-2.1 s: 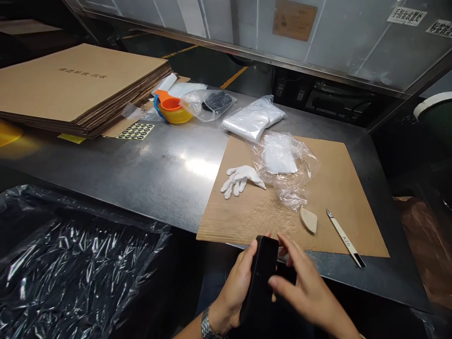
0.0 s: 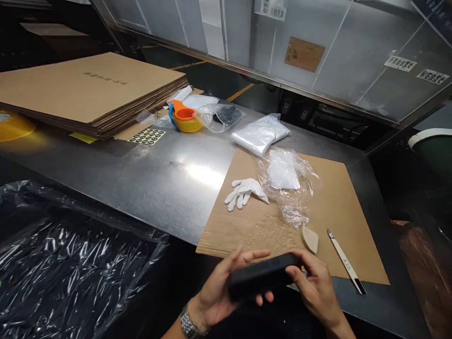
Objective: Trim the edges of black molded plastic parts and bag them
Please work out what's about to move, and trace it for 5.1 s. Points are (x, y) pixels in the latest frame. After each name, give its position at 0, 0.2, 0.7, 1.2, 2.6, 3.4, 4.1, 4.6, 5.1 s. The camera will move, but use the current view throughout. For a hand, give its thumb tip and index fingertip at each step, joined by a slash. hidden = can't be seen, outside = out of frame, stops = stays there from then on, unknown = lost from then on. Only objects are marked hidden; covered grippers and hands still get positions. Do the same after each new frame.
black molded plastic part: (263, 277) (262, 268) (266, 287) (268, 290) (270, 294) (271, 295) stops
cream utility knife: (346, 262) (346, 262) (342, 254) (290, 295) (292, 296) (289, 297) (288, 294) (289, 293) (291, 280)
left hand: (250, 246)/(272, 255) (244, 248)/(255, 235) (265, 276)/(263, 254) (267, 276)/(259, 259) (270, 282)/(261, 267) (272, 284)/(262, 267) (270, 287)/(262, 269) (272, 289)/(263, 271) (275, 288)/(267, 271)
right hand: (285, 269)/(282, 257) (276, 305)/(281, 280) (339, 253)/(342, 253) (287, 307)/(281, 277) (292, 305)/(284, 278) (288, 302)/(282, 275) (287, 305)/(280, 275) (288, 304)/(281, 274) (291, 287)/(284, 265)

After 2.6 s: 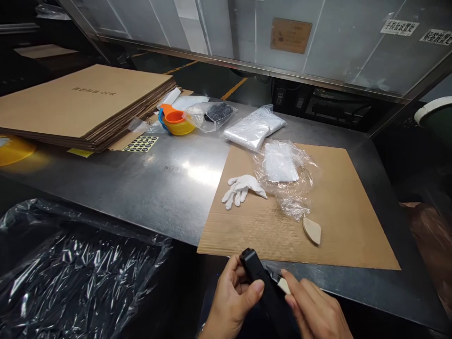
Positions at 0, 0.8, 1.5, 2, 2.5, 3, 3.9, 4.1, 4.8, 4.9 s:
black molded plastic part: (267, 291) (268, 292) (269, 294) (271, 294) (270, 293) (273, 297) (271, 298) (280, 293) (296, 271) (295, 272)
cream utility knife: (290, 292) (287, 293) (286, 290) (286, 289) (289, 275) (297, 276) (351, 242) (352, 241) (351, 247) (351, 247)
left hand: (265, 279)/(258, 263) (267, 282)/(259, 263) (266, 284)/(260, 265) (268, 285)/(261, 267) (270, 285)/(264, 268) (273, 289)/(270, 273) (269, 293)/(275, 273) (268, 290)/(272, 266) unknown
right hand: (291, 301)/(282, 273) (288, 297)/(281, 270) (286, 301)/(278, 271) (287, 299)/(280, 269) (290, 281)/(283, 259) (281, 281)/(278, 276) (345, 239)/(346, 235) (346, 241)/(352, 234) (314, 241)/(304, 240) (310, 239)/(302, 239)

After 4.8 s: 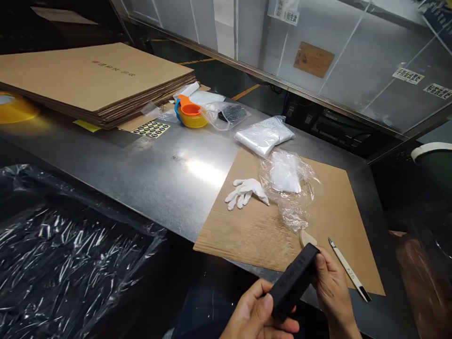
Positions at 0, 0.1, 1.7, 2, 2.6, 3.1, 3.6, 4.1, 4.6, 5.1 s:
black molded plastic part: (293, 282) (292, 283) (272, 253) (274, 246) (280, 234) (280, 234) (280, 234) (280, 234) (277, 250) (265, 258)
small clear plastic bag: hidden hidden hidden hidden (286, 178) (292, 180) (298, 183) (303, 198) (254, 199) (243, 230)
right hand: (313, 255)/(303, 252) (311, 252)/(301, 251) (279, 219)/(282, 233) (294, 194)/(292, 196) (286, 187)/(289, 189) (295, 183)/(296, 187) (308, 177)/(308, 184) (318, 190)/(320, 196) (287, 231)/(289, 224) unknown

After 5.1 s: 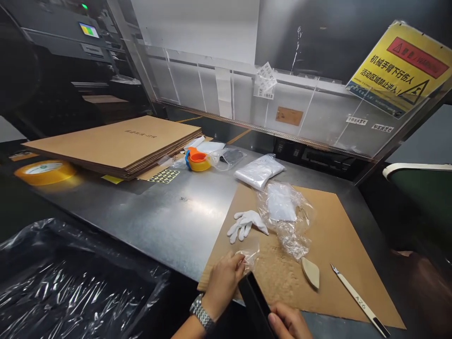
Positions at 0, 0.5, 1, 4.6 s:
black molded plastic part: (268, 289) (259, 301) (250, 277) hidden
small clear plastic bag: (246, 261) (245, 265) (245, 271) hidden
left hand: (242, 260)/(247, 262) (242, 276)/(249, 276) (252, 296)/(259, 296) unknown

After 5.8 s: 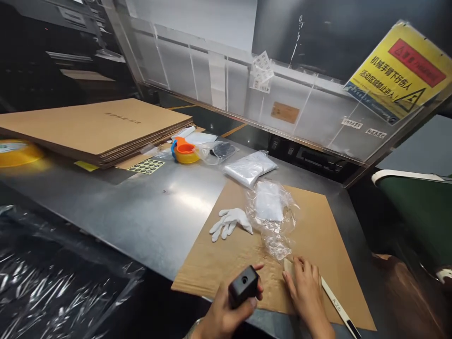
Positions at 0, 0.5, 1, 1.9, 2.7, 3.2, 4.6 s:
black molded plastic part: (243, 290) (235, 320) outside (221, 325) outside outside (233, 331)
beige wedge-shaped block: (288, 268) outside outside (266, 327) (243, 338) (232, 336) (290, 279)
right hand: (286, 269)/(289, 257) outside/(242, 311) outside/(232, 322) (263, 338)/(264, 306) outside/(234, 335) outside/(231, 324) (271, 302)/(270, 280)

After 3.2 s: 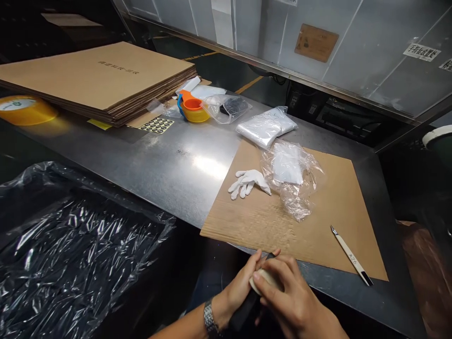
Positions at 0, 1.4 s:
black molded plastic part: (249, 301) (261, 274)
beige wedge-shaped block: (263, 281) (316, 238)
left hand: (261, 249)/(280, 252) (273, 257)/(272, 240)
right hand: (276, 290)/(260, 270) (295, 255)/(294, 237)

